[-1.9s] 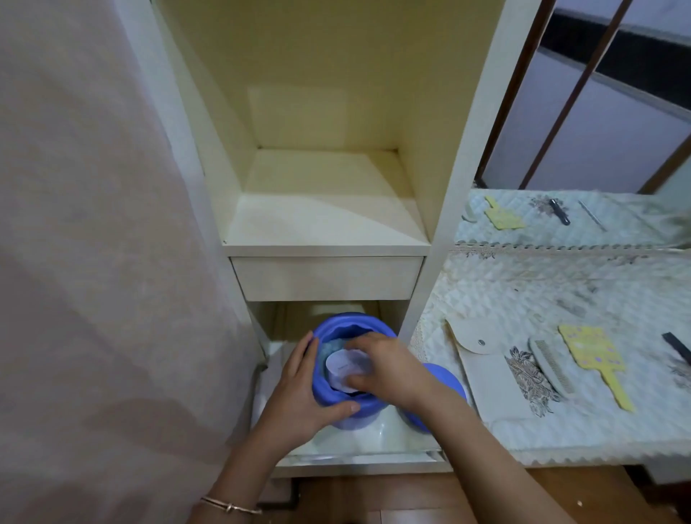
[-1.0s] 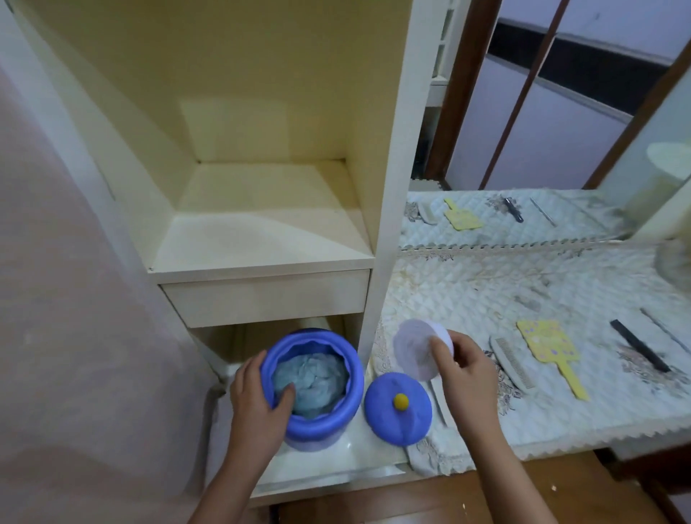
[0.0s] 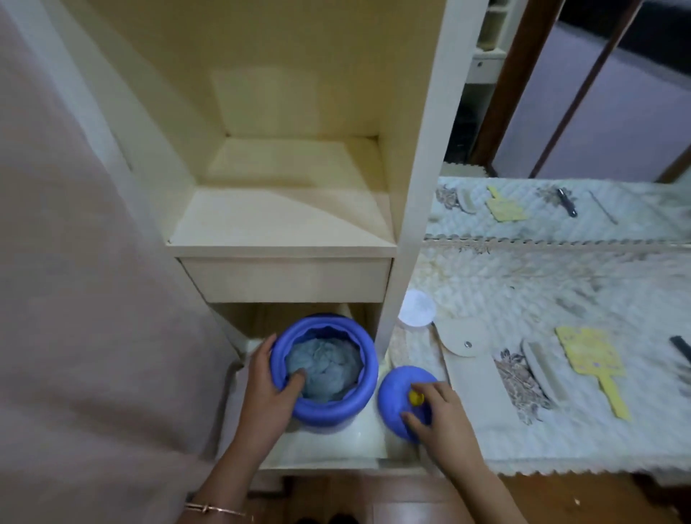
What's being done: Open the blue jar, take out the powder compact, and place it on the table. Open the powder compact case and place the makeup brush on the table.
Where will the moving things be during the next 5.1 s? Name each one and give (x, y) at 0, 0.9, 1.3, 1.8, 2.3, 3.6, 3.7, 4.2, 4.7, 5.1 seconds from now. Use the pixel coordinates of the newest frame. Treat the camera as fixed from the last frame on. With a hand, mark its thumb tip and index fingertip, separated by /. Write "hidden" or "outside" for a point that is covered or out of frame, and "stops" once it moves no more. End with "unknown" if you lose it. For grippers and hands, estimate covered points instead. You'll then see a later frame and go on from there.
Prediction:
blue jar lid with yellow knob: (409, 402) (310, 358) (316, 358) (321, 360) (319, 361) (319, 361) (319, 361) (319, 361) (319, 361) hidden
round white powder compact: (416, 308) (416, 308) (416, 308) (416, 308) (416, 308) (422, 304) (417, 305) (599, 312) outside outside
left hand: (297, 373)/(276, 336) (286, 352)/(283, 332) (291, 360)/(283, 332) (288, 365)/(281, 339) outside (427, 325)/(411, 290) (423, 324)/(407, 288) (593, 339)/(565, 280) outside/(672, 300) outside/(646, 308)
right hand: (405, 415)/(408, 394) (319, 343)/(319, 325) (320, 351)/(320, 325) (337, 374)/(337, 341) outside (573, 350)/(563, 342) (571, 346)/(560, 339) (584, 304)/(571, 282) outside/(645, 290) outside/(645, 306)

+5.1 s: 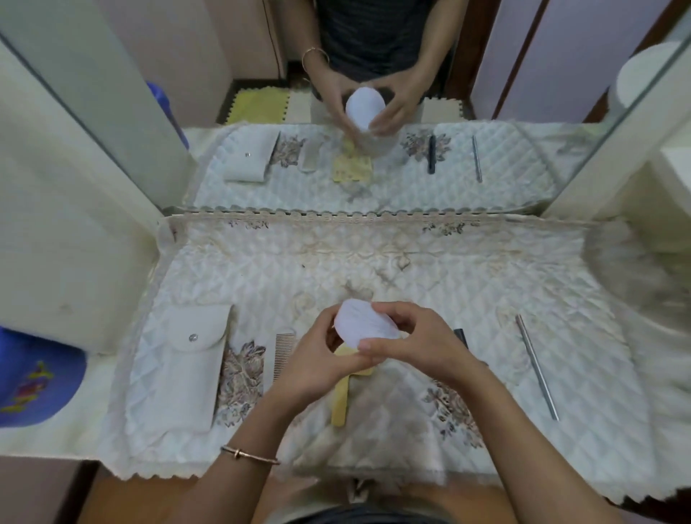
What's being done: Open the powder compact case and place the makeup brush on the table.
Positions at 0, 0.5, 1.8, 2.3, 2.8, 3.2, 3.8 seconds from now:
round white powder compact: (365, 326) (408, 356) (421, 352) (416, 350) stops
black makeup pencil: (461, 339) hidden (463, 353) (465, 358) (498, 365) (483, 367) (482, 369)
left hand: (382, 358)/(360, 305) (419, 398)/(404, 351) (422, 365)/(414, 334) (456, 326)/(461, 330) (478, 341)/(470, 338) (464, 339)/(456, 344) (518, 319)/(523, 316)
right hand: (357, 347)/(365, 302) (439, 289)/(418, 311) (452, 358)/(464, 350) (457, 354)/(458, 348) (494, 341)/(496, 341) (485, 340)/(488, 336) (519, 346)/(516, 341)

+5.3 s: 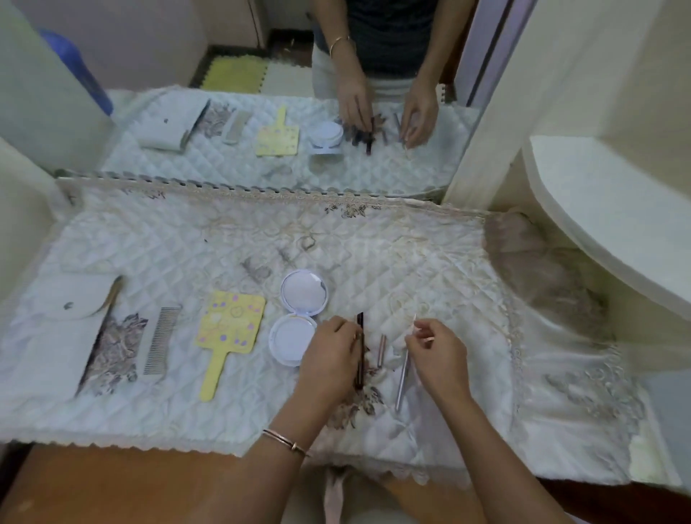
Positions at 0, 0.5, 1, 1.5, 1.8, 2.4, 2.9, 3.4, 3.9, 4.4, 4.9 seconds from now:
cream brush pouch with snap flap: (59, 335) (59, 335) (64, 340) (19, 338) (37, 349) (88, 384) outside outside outside outside outside
bunch of plastic-sleeved makeup brushes: hidden hidden hidden (78, 281) (95, 284) (84, 327) (11, 292) (32, 353) outside stops
left hand: (355, 335)/(357, 327) (81, 349)/(79, 334) (76, 338)/(59, 310) (49, 324)/(49, 303) (56, 335)/(63, 308) (103, 366)/(113, 338) (8, 345)/(4, 327) outside outside outside outside
right hand: (410, 335)/(413, 322) (218, 322)/(221, 305) (81, 310)/(73, 285) (80, 225)/(84, 215) (106, 255)/(90, 248) (126, 327)/(127, 324) (176, 231)/(164, 234) (156, 287)/(149, 290) (73, 277)/(76, 270) outside (108, 284)/(129, 271)

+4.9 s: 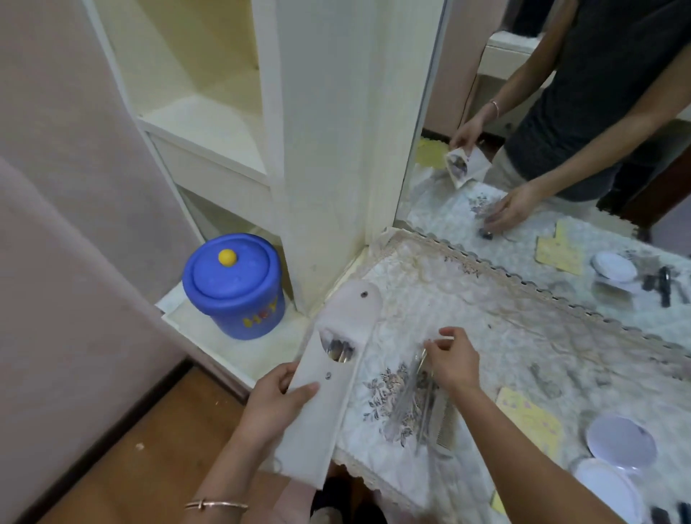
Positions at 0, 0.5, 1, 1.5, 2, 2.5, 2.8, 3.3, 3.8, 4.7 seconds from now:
round white powder compact: (609, 482) (609, 482) (609, 482) (609, 482) (609, 482) (609, 482) (609, 482) (609, 482) (609, 482) (570, 459)
cream brush pouch with snap flap: (318, 405) (351, 400) (359, 370) (371, 369) (370, 362) stops
bunch of plastic-sleeved makeup brushes: (423, 413) (423, 413) (423, 413) (423, 413) (423, 413) (428, 351) (423, 353) (413, 378) stops
plastic-sleeved makeup brush: (407, 394) (410, 418) (410, 418) (433, 361) (433, 371) (425, 399) (425, 398) (431, 390) stops
white comb: (442, 423) (442, 423) (442, 423) (442, 423) (458, 386) (448, 397) (448, 395) (446, 403) (451, 386) (441, 402)
yellow hand mirror: (530, 427) (530, 427) (530, 427) (530, 427) (530, 427) (530, 427) (530, 427) (528, 425) (492, 412) (494, 414)
left hand: (316, 383)/(312, 370) (351, 374)/(352, 366) (361, 333)/(359, 338) (392, 369)/(390, 327) (409, 390)/(416, 356) (410, 414)/(412, 398) (416, 418)/(422, 400) (410, 417)/(414, 395) (435, 445)/(433, 418) (478, 464)/(484, 427)
right hand: (426, 338)/(437, 331) (379, 353)/(372, 342) (396, 373)/(393, 366) (396, 407)/(403, 379) (403, 422)/(422, 396) (430, 419)/(446, 391) (426, 422)/(445, 396) (485, 429)/(504, 404) (473, 432)/(484, 403) (543, 480)/(576, 450)

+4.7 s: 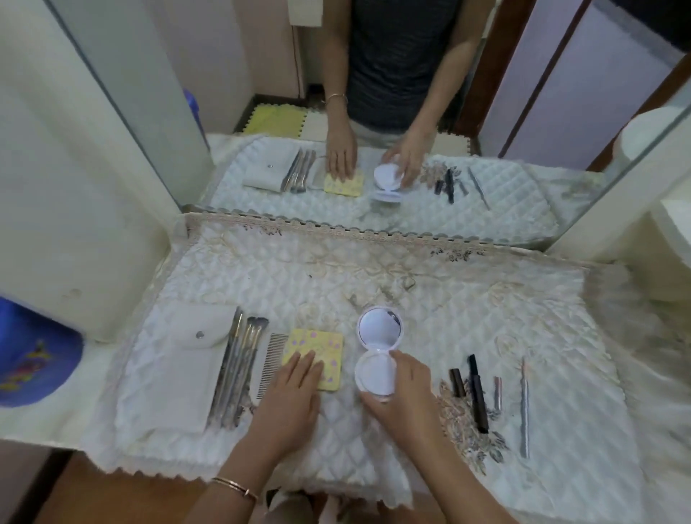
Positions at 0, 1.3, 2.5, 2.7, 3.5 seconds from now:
round white powder compact: (377, 367) (361, 374) stops
black makeup pencil: (477, 394) (459, 375) (418, 385) (411, 387) (411, 387)
short black pencil cap: (457, 382) (431, 380) (398, 384) (392, 384) hidden
thin silver makeup brush: (525, 411) (525, 411) (525, 411) (523, 412) (438, 412)
small silver brush cap: (498, 394) hidden (497, 386) (498, 402) (417, 388)
left hand: (315, 407)/(317, 372) (432, 390)/(436, 356) (465, 384)/(465, 352) (497, 393)/(506, 368) (420, 397)/(419, 357)
right hand: (362, 395)/(387, 356) (455, 380)/(457, 373) (501, 395)/(497, 386) (525, 401)/(529, 396) (437, 392)/(436, 395)

